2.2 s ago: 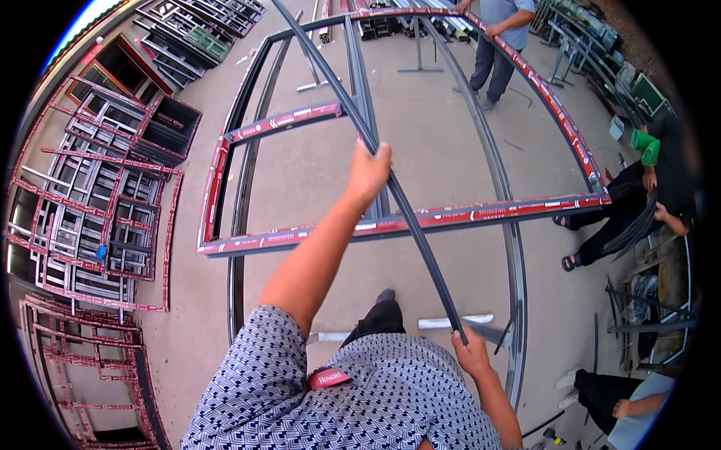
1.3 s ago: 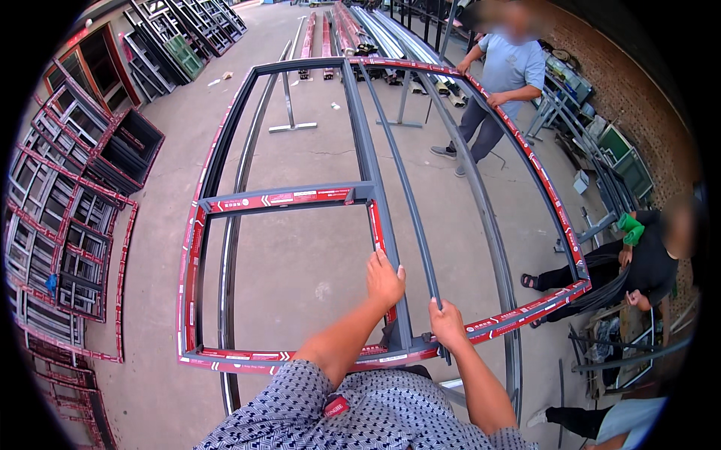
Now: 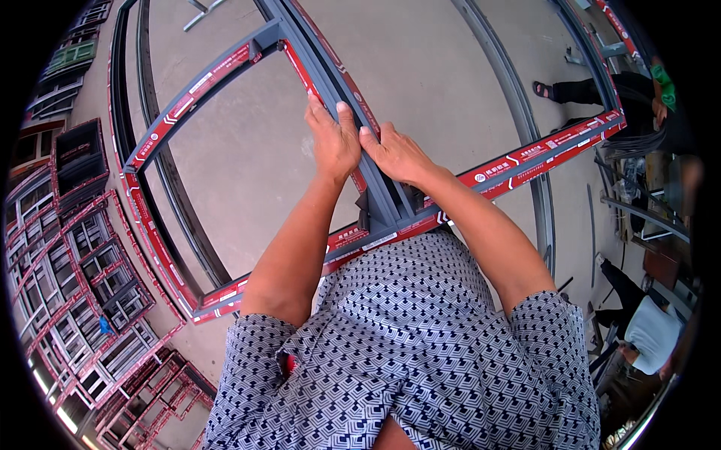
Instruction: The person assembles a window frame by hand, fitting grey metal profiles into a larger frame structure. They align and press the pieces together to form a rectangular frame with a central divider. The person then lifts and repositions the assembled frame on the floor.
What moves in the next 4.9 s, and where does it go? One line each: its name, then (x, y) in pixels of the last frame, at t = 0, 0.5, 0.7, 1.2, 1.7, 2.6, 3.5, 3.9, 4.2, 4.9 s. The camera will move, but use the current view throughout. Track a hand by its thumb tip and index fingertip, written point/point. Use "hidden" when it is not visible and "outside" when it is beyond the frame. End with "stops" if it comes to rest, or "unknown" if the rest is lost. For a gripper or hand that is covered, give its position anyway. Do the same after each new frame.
long grey metal strip with red tape: (313, 28) (310, 35) (309, 36) (317, 45) (325, 57) (340, 77) (341, 86) (333, 77) (336, 81) (336, 82)
left hand: (343, 106)/(311, 95) (344, 102)/(305, 93) (350, 101)/(308, 91) (350, 99)/(314, 91) (351, 101)/(311, 92) (355, 101)/(323, 94) (354, 101)/(327, 97) (350, 108)/(319, 101) (351, 108)/(320, 102) (351, 108)/(314, 99)
right hand: (363, 129)/(385, 141) (353, 132)/(375, 142) (354, 133)/(374, 143) (357, 138)/(379, 148) (360, 140)/(381, 153) (375, 133)/(366, 154) (368, 145)/(375, 166) (368, 142)/(371, 167) (379, 140)/(368, 168) (378, 160)/(379, 164)

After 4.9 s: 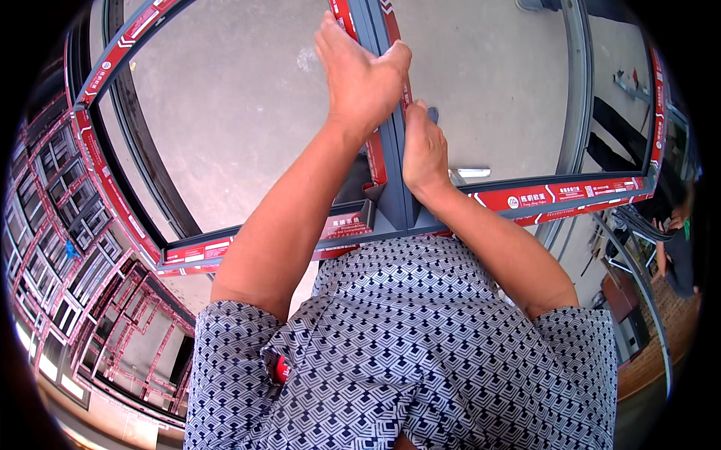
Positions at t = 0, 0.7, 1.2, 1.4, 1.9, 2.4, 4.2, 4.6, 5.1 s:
long grey metal strip with red tape: (386, 9) outside outside outside outside outside (390, 13) (380, 7) outside
left hand: (398, 49)/(347, 20) (397, 40)/(352, 19) (396, 38)/(342, 16) (397, 38)/(334, 15) outside (386, 4)/outside outside outside outside
right hand: (408, 118)/(405, 121) (393, 112)/(408, 104) (387, 119)/(401, 112) (391, 116)/(398, 110) (388, 124)/(413, 126) unknown

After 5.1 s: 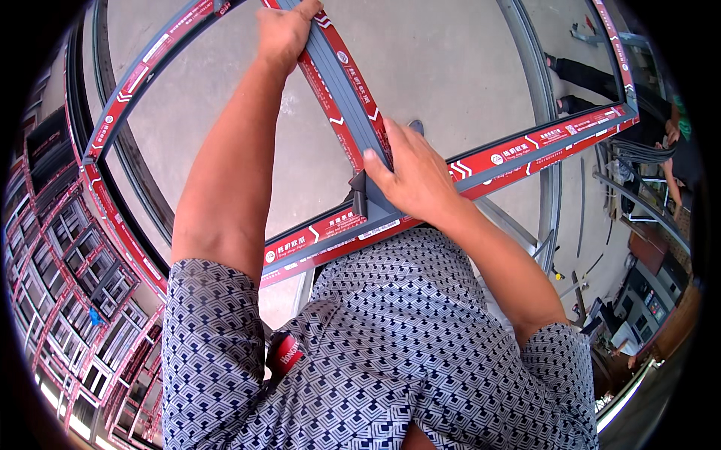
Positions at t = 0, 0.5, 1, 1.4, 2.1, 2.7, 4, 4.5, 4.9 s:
long grey metal strip with red tape: (322, 20) outside outside outside hidden hidden hidden hidden hidden
large grey window frame with red tape: (318, 39) outside outside outside outside hidden outside stops
left hand: (313, 5)/(308, 11) (321, 6)/(296, 13) (347, 31)/(302, 36) (351, 147)/(314, 128) (361, 308)/(352, 300) (375, 338)/(375, 333) unknown
right hand: (366, 154)/(388, 122) (366, 177)/(399, 137) (370, 169)/(402, 131) (357, 163)/(388, 135) (357, 127)/(386, 98) (400, 80)/(419, 56) (314, 362)/(321, 353) (320, 354)/(326, 348) (322, 350)/(327, 344)

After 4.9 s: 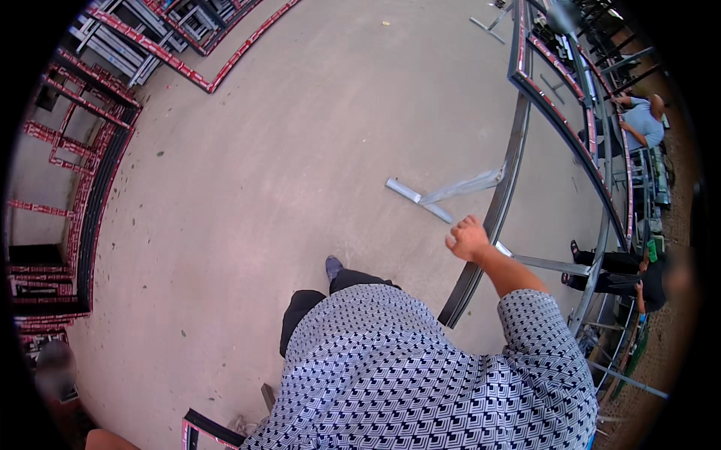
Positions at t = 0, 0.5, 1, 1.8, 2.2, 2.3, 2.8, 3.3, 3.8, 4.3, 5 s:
right hand: (447, 240)/(455, 239) (374, 219)/(378, 223) (367, 167)/(368, 176) (437, 34)/(435, 40) (491, 30)/(495, 34) (503, 29)/(510, 33) (520, 32)/(523, 40) (523, 31)/(524, 38) (583, 82)/(589, 92) (588, 98)/(583, 104) (586, 112)/(583, 118)

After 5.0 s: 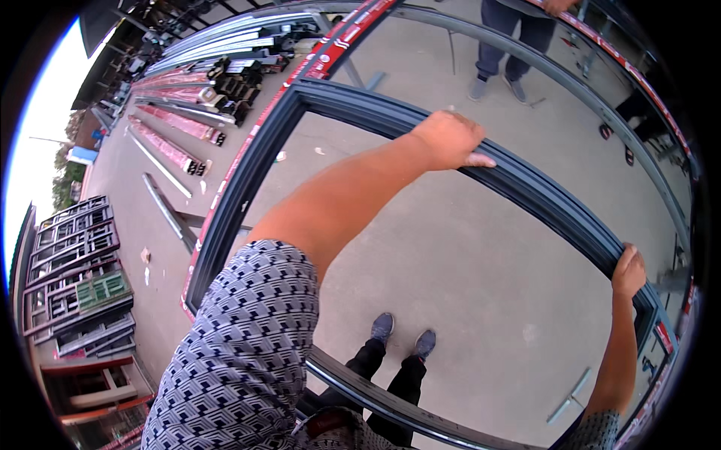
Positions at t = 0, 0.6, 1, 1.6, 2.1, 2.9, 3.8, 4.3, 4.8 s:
left hand: (489, 165)/(463, 140) (480, 162)/(457, 136) (474, 161)/(454, 135) (482, 163)/(458, 138) (513, 89)/(493, 75) (439, 103)/(421, 113) (503, 291)/(504, 264) (444, 412)/(446, 396) outside/(415, 441)
right hand: (630, 246)/(626, 244) (632, 224)/(627, 223) (606, 188)/(607, 187) (547, 150)/(549, 160) (548, 162)/(549, 179) (557, 162)/(559, 179) (497, 247)/(515, 218) (430, 364)/(448, 351) (402, 384)/(416, 380)

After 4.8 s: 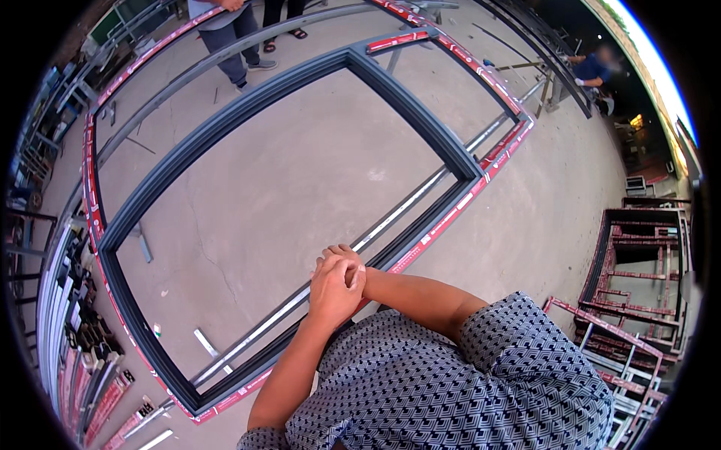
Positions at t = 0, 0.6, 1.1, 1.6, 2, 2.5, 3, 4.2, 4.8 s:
large grey window frame with red tape: (254, 101) (254, 101) (254, 101) (254, 101) (365, 67) (334, 85) (346, 56) (356, 52) (309, 90)
left hand: (361, 270)/(351, 269) (456, 257)/(446, 252) (478, 248)/(469, 247) (450, 191)/(443, 194) (437, 194)/(433, 199) (441, 201)/(438, 203) (444, 204)/(440, 204) (442, 206)/(437, 207) (447, 199)/(445, 199)
right hand: (319, 277)/(322, 265) (387, 251)/(388, 236) (419, 239)/(409, 221) (502, 150)/(500, 141) (492, 137)/(493, 142) (496, 142)/(497, 143) stops

